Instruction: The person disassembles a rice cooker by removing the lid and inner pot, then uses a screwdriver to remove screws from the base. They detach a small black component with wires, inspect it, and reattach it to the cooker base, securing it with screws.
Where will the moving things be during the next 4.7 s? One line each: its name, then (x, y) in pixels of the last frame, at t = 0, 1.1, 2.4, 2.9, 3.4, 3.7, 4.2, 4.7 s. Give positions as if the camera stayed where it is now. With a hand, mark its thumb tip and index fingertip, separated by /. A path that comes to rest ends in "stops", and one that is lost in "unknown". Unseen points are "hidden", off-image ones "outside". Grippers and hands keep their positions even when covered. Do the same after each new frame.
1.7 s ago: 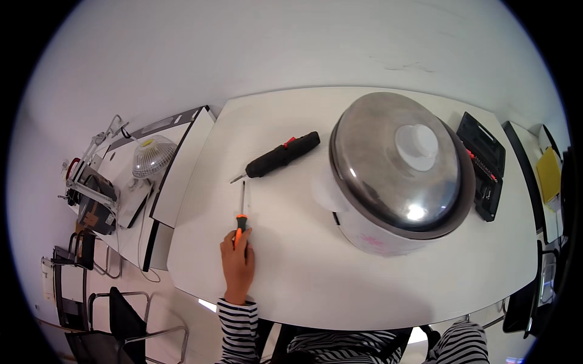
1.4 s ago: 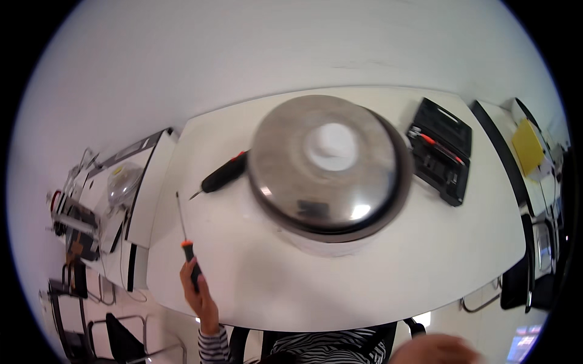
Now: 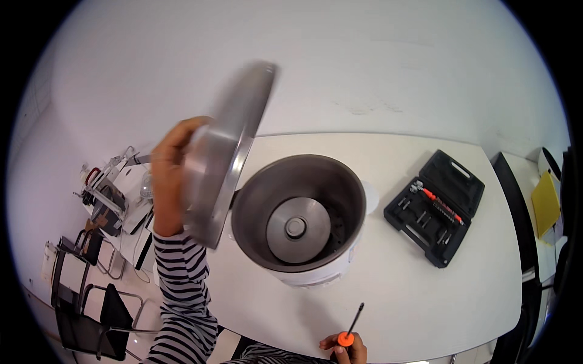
orange and black screwdriver: (345, 339) (311, 350) (306, 327) (295, 329) (294, 327) (298, 329) (309, 327) (321, 333)
steel lid with white knob: hidden hidden (194, 261) (196, 261) (197, 258) (198, 258) (206, 237) (206, 237)
right hand: (342, 346)/(335, 338) (309, 358)/(308, 348) (302, 332)/(309, 320) (300, 329)/(306, 306) (295, 330)/(303, 311) (298, 331)/(307, 317) (309, 331)/(315, 318) (320, 336)/(326, 324)

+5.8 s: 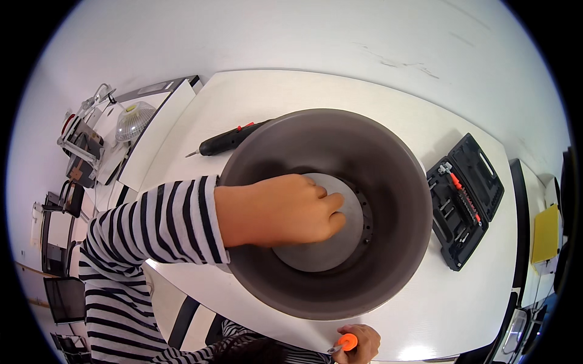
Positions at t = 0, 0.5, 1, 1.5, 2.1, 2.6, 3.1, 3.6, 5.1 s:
orange and black screwdriver: (347, 342) (348, 341) (346, 340) (342, 343) (339, 342) (352, 331) (317, 363) outside (310, 359)
white rice cooker body with pink flowers: (324, 214) (324, 214) (324, 214) (324, 214) (324, 214) (324, 214) (360, 227) (354, 231) (354, 231)
left hand: (305, 223)/(316, 217) (305, 218)/(315, 210) (313, 225)/(323, 219) (311, 235)/(337, 219) (308, 249)/(349, 212) (236, 281)/(259, 239) (281, 319)/(281, 289) outside/(302, 361) outside/(307, 351)
right hand: (340, 341)/(352, 330) (340, 339)/(352, 328) (340, 339)/(350, 326) (336, 340)/(348, 329) (333, 339)/(345, 326) (339, 329)/(351, 322) (308, 360)/(320, 354) outside outside/(295, 361)

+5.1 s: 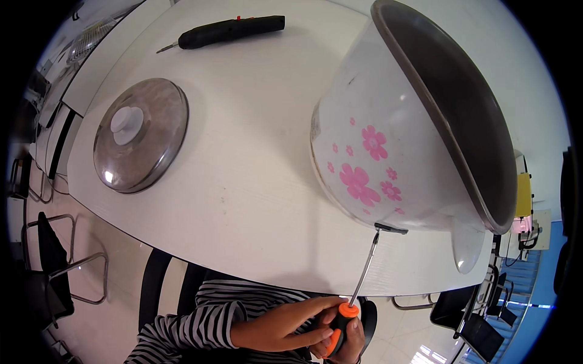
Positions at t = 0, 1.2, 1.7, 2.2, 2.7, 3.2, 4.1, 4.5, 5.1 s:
orange and black screwdriver: (349, 309) (339, 310) (337, 304) (338, 299) (331, 295) (334, 300) (331, 298) (334, 296) (339, 298)
left hand: (329, 335)/(343, 300) (338, 326)/(344, 313) (338, 331)/(350, 311) (334, 332)/(342, 309) (326, 326)/(335, 303) (314, 330)/(335, 318) (317, 332)/(324, 315) (326, 333)/(340, 305) (330, 333)/(338, 307)
right hand: (357, 317)/(323, 318) (329, 356)/(310, 330) (322, 353)/(310, 330) (316, 348)/(309, 325) (320, 346)/(298, 331) (321, 356)/(304, 338) (314, 353)/(284, 341) (317, 355)/(299, 350) (306, 354)/(299, 332)

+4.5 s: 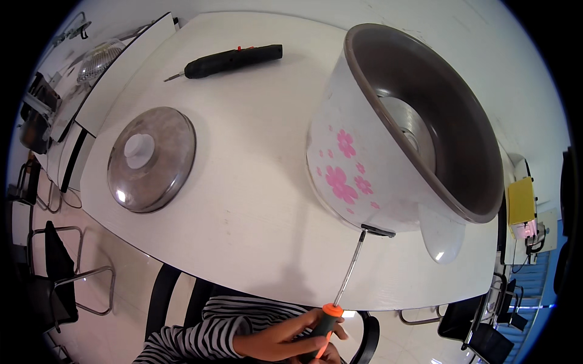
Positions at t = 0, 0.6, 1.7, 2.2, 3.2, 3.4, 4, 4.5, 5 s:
orange and black screwdriver: (333, 310) (338, 312) (333, 309) (329, 309) (326, 309) (327, 314) (320, 309) stops
left hand: (325, 343)/(339, 319) (329, 344)/(338, 320) (321, 346)/(327, 323) (309, 342)/(325, 323) (318, 346)/(325, 317) (308, 340)/(330, 329) (313, 353)/(318, 316) (304, 351)/(317, 322) (297, 347)/(318, 323)
right hand: outside/(300, 360) outside/(301, 344) (305, 361)/(293, 353) (309, 361)/(282, 352) (301, 359)/(298, 356) outside/(295, 361) outside/(292, 358) outside/(286, 357) outside/(277, 357)

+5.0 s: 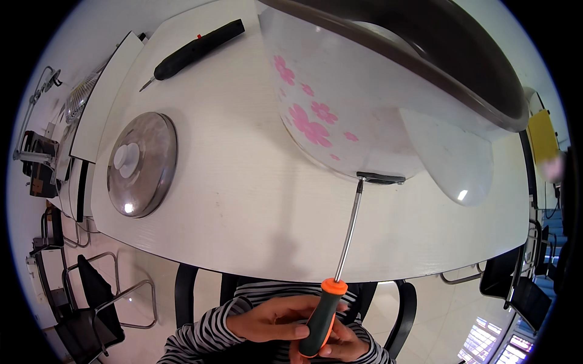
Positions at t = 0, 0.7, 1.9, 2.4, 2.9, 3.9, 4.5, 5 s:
orange and black screwdriver: (334, 287) (345, 285) (356, 287) (341, 290) (347, 289) (345, 283) (351, 285) (356, 286)
left hand: (311, 334)/(337, 302) (322, 326)/(342, 301) (341, 327)/(353, 295) (340, 328)/(353, 295) (336, 322)/(354, 295) (335, 316)/(353, 292) (332, 327)/(337, 288) (346, 329)/(348, 301)
right hand: (316, 351)/(296, 344) (345, 330)/(310, 326) (369, 336)/(338, 316) (329, 339)/(352, 320) (340, 334)/(329, 308) (339, 331)/(326, 306) (342, 341)/(339, 307) (367, 333)/(353, 302)

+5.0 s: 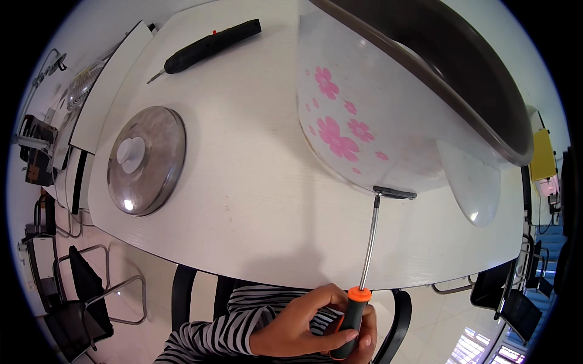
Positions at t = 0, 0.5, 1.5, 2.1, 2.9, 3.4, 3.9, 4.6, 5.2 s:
orange and black screwdriver: (360, 294) (354, 295) (346, 296) (345, 299) (276, 302) (248, 286) (362, 308) (388, 291) (384, 294)
small silver screw: (379, 194) (377, 193) (373, 197) (373, 205) (246, 204) (215, 208) (208, 206) stops
left hand: (350, 335)/(352, 308) (341, 340)/(342, 310) (343, 332)/(338, 313) (338, 331)/(338, 316) (269, 314)/(269, 306) (218, 225)/(217, 208) (261, 275)/(268, 262) (367, 331)/(374, 311) (365, 331)/(371, 311)
right hand: (370, 339)/(356, 309) (331, 350)/(343, 320) (336, 344)/(341, 317) (344, 341)/(336, 319) (293, 358)/(290, 323) (280, 337)/(267, 319) (350, 346)/(359, 314) (371, 336)/(389, 307) (368, 337)/(385, 306)

